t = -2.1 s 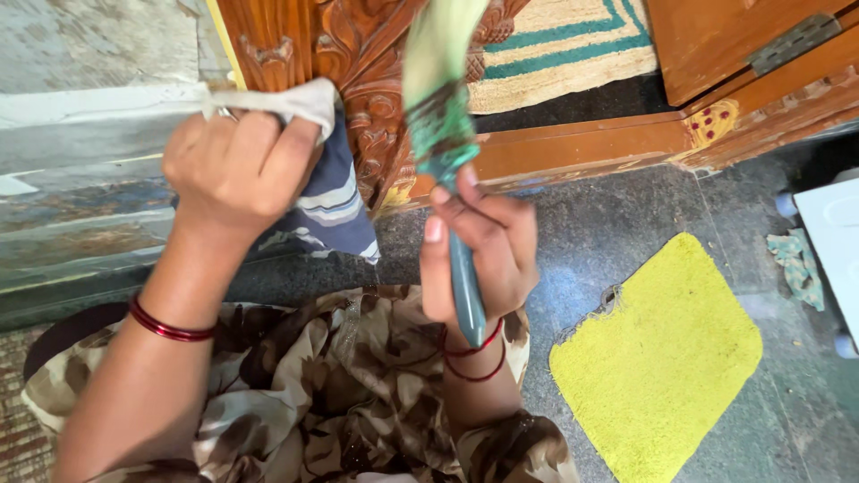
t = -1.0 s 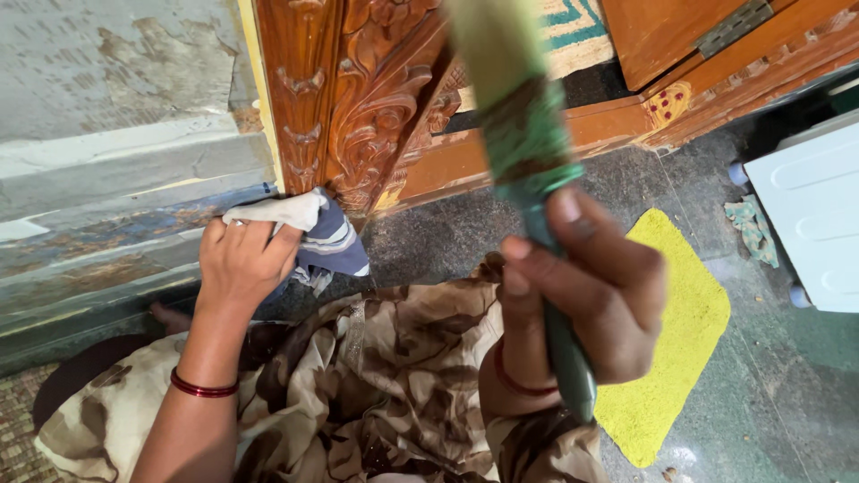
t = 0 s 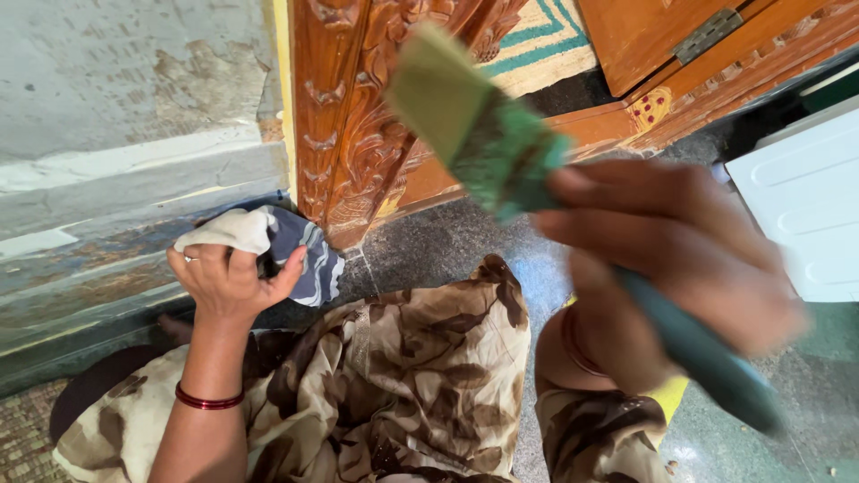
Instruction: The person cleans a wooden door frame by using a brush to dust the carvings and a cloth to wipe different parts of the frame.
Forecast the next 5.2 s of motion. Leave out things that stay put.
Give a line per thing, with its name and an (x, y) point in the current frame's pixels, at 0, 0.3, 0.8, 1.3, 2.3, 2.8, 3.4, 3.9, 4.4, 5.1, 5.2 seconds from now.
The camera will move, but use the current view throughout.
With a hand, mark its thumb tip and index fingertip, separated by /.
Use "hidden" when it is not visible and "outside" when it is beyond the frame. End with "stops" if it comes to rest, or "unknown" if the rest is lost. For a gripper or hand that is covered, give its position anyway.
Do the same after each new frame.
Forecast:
green-handled paintbrush: (548, 195) (540, 141) (493, 144) (642, 70) (530, 161) (479, 202) (630, 122) (651, 104) (675, 112) (550, 149) (468, 137)
blue and white striped cloth: (279, 244) (272, 245) (263, 252) (264, 249) (251, 243) stops
left hand: (299, 247)/(258, 220) (267, 233)/(245, 222) (257, 234)/(238, 221) (252, 231)/(240, 224) (239, 236)/(228, 207) (244, 234)/(233, 209) (249, 234)/(236, 203) (254, 226)/(244, 206) (254, 229)/(241, 204) stops
right hand: (592, 238)/(577, 225) (557, 174)/(562, 137) (499, 160)/(495, 156) (653, 116)/(648, 116) (799, 54)/(767, 61) (503, 251)/(487, 243) (744, 211)/(678, 159) (720, 216)/(672, 164) (716, 215)/(667, 186) (545, 231)/(559, 237) (474, 215)/(495, 213)

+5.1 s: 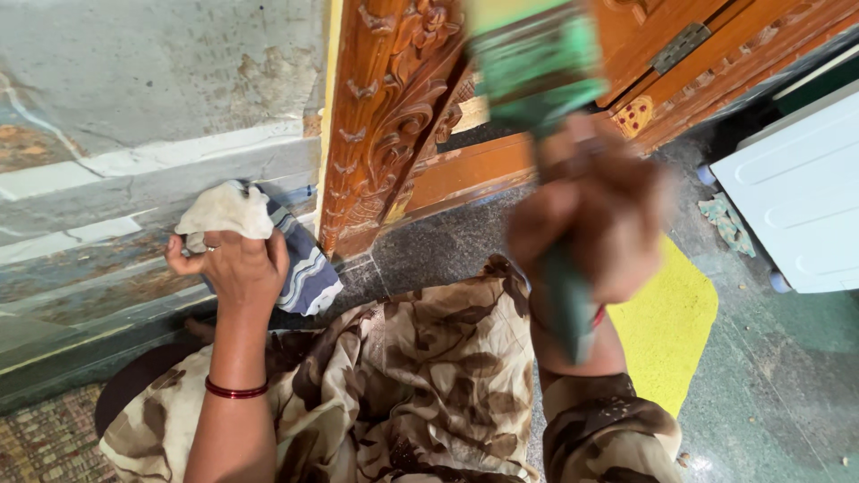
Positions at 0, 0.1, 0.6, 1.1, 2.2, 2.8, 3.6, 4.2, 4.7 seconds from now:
green-handled paintbrush: (545, 114) (482, 110) (562, 107) (588, 120) (541, 105) (517, 123) (531, 120) (541, 117) (497, 201)
blue and white striped cloth: (272, 237) (272, 239) (273, 237) (277, 238) (279, 238) (274, 241) (274, 245) (265, 253) (336, 133)
left hand: (269, 232)/(260, 207) (268, 232)/(260, 209) (273, 231)/(267, 209) (272, 232)/(269, 206) (273, 235)/(268, 206) (262, 233)/(256, 207) (267, 235)/(259, 208) (249, 243)/(248, 226) (441, 51)/outside
right hand: (546, 174)/(556, 186) (490, 169)/(504, 172) (566, 171)/(569, 163) (588, 141)/(596, 160) (614, 78)/(591, 93) (650, 79)/(620, 91) unknown

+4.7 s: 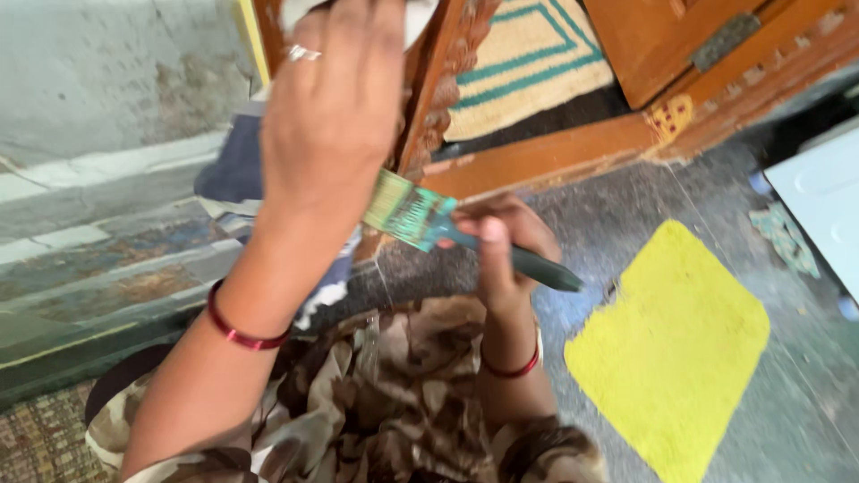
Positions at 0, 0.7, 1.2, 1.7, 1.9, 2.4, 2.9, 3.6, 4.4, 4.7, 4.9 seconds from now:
green-handled paintbrush: (450, 228) (484, 225) (487, 229) (510, 289) (482, 372) outside outside (289, 341) (354, 292) (363, 283) (367, 295)
blue and white striped cloth: (248, 168) (331, 176) (328, 186) (359, 259) (303, 317) (284, 388) (273, 451) outside outside outside (537, 449)
left hand: (365, 79)/(373, 21) (378, 31)/outside (381, 26)/(394, 17) (322, 129)/(333, 101) (297, 306)/(249, 265) outside/(209, 415) outside (300, 351)/(321, 322) (358, 281)/(340, 281) (376, 280)/(358, 287) (383, 290)/(364, 300)
right hand: (481, 223)/(466, 233) (525, 206)/(504, 218) (519, 212)/(498, 224) (548, 287)/(528, 293) (510, 405)/(497, 384) outside outside outside outside/(662, 435) (629, 437)/(614, 417) (606, 397)/(597, 387)

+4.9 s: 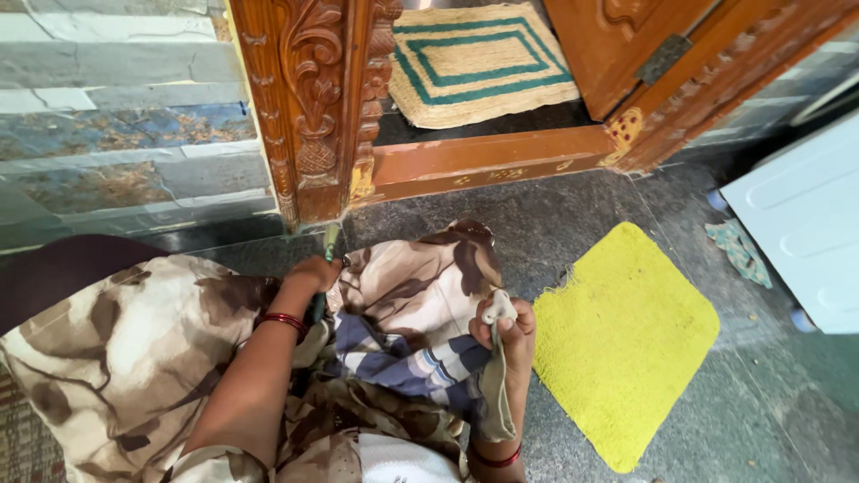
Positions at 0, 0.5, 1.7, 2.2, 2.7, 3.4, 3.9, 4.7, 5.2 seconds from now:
green-handled paintbrush: (326, 264) (323, 286) (248, 134) (256, 136) (271, 144) (256, 157) (262, 173) (264, 161) (269, 164)
blue and white striped cloth: (436, 365) (410, 298) (282, 25) (276, 5) outside (354, 14) (388, 37) (343, 34) (351, 50)
left hand: (340, 259)/(323, 271) (337, 277)/(319, 288) (277, 144)/(250, 87) (276, 138)/(253, 87) (276, 136)/(263, 94) (292, 153)/(263, 109) (294, 179)/(273, 136) (299, 162)/(271, 117) (301, 164)/(271, 122)
right hand: (504, 318)/(499, 312) (483, 257)/(485, 245) outside outside outside outside outside outside outside

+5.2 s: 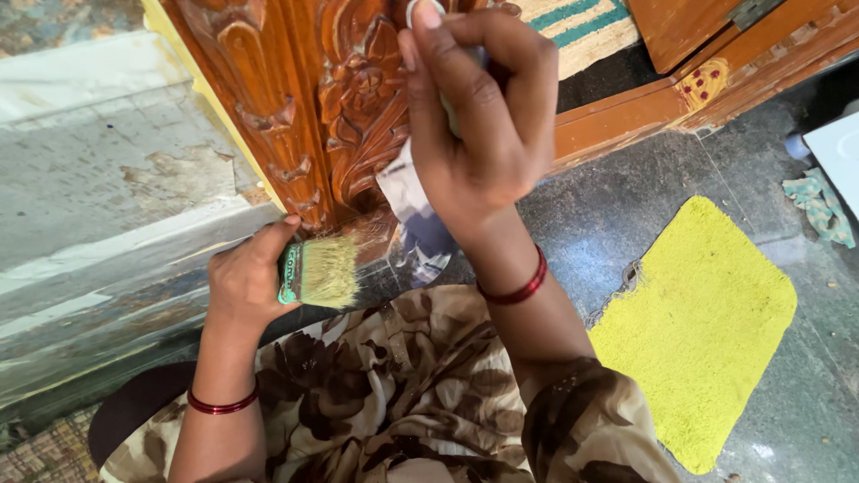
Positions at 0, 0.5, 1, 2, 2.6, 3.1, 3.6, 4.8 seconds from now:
green-handled paintbrush: (294, 272) (296, 270) (297, 271) (295, 269) (293, 275) (224, 315) (405, 375) (440, 256)
blue and white striped cloth: (413, 208) (381, 242) (368, 209) (383, 240) (346, 276) (386, 305) (330, 353) (363, 368)
left hand: (329, 256)/(287, 222) (325, 254)/(287, 216) (321, 248)/(285, 218) (320, 248)/(287, 216) (316, 253)/(288, 219) (263, 304)/(280, 232) (379, 376)/(439, 310) (382, 323)/(369, 312)
right hand: (408, 47)/(429, 31) (374, 127)/(385, 132) (354, 160)/(365, 165) (398, 118)/(404, 134) (317, 177)/(324, 177) (395, 265)/(385, 250) (384, 416)/(401, 386) (424, 239)/(439, 236)

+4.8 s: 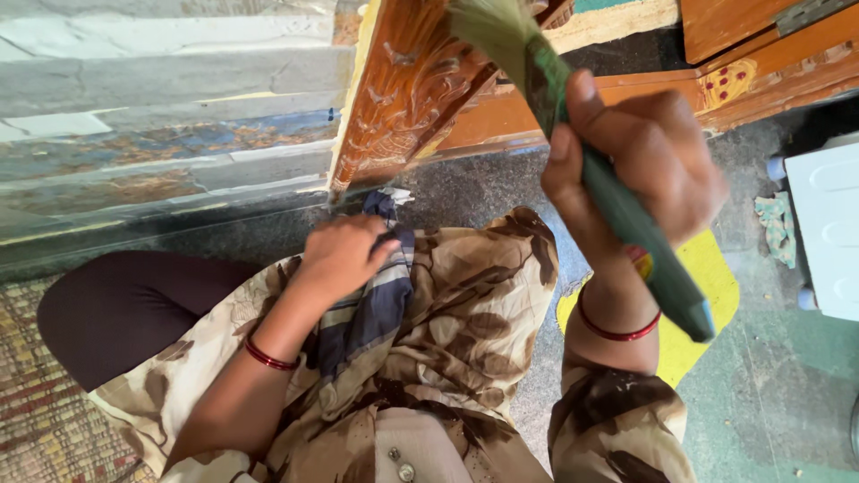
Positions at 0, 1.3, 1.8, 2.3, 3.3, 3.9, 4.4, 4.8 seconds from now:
green-handled paintbrush: (570, 141) (558, 135) (500, 164) (498, 126) (535, 113) (697, 102) (647, 189) (617, 190)
blue and white striped cloth: (369, 288) (391, 277) (371, 280) (379, 274) (374, 260) (381, 234) (395, 64) (428, 29)
left hand: (399, 245)/(383, 234) (390, 238)/(356, 236) (375, 238)/(349, 238) (412, 281)/(400, 240) (386, 247)/(381, 226) (377, 213)/(369, 213) outside (527, 11)/outside
right hand: (557, 118)/(577, 117) (535, 117)/(551, 106) (509, 164)/(518, 151) (517, 132)/(533, 127) (559, 105)/(565, 110) (710, 128)/(733, 112) (678, 198)/(675, 183) (656, 193)/(649, 182)

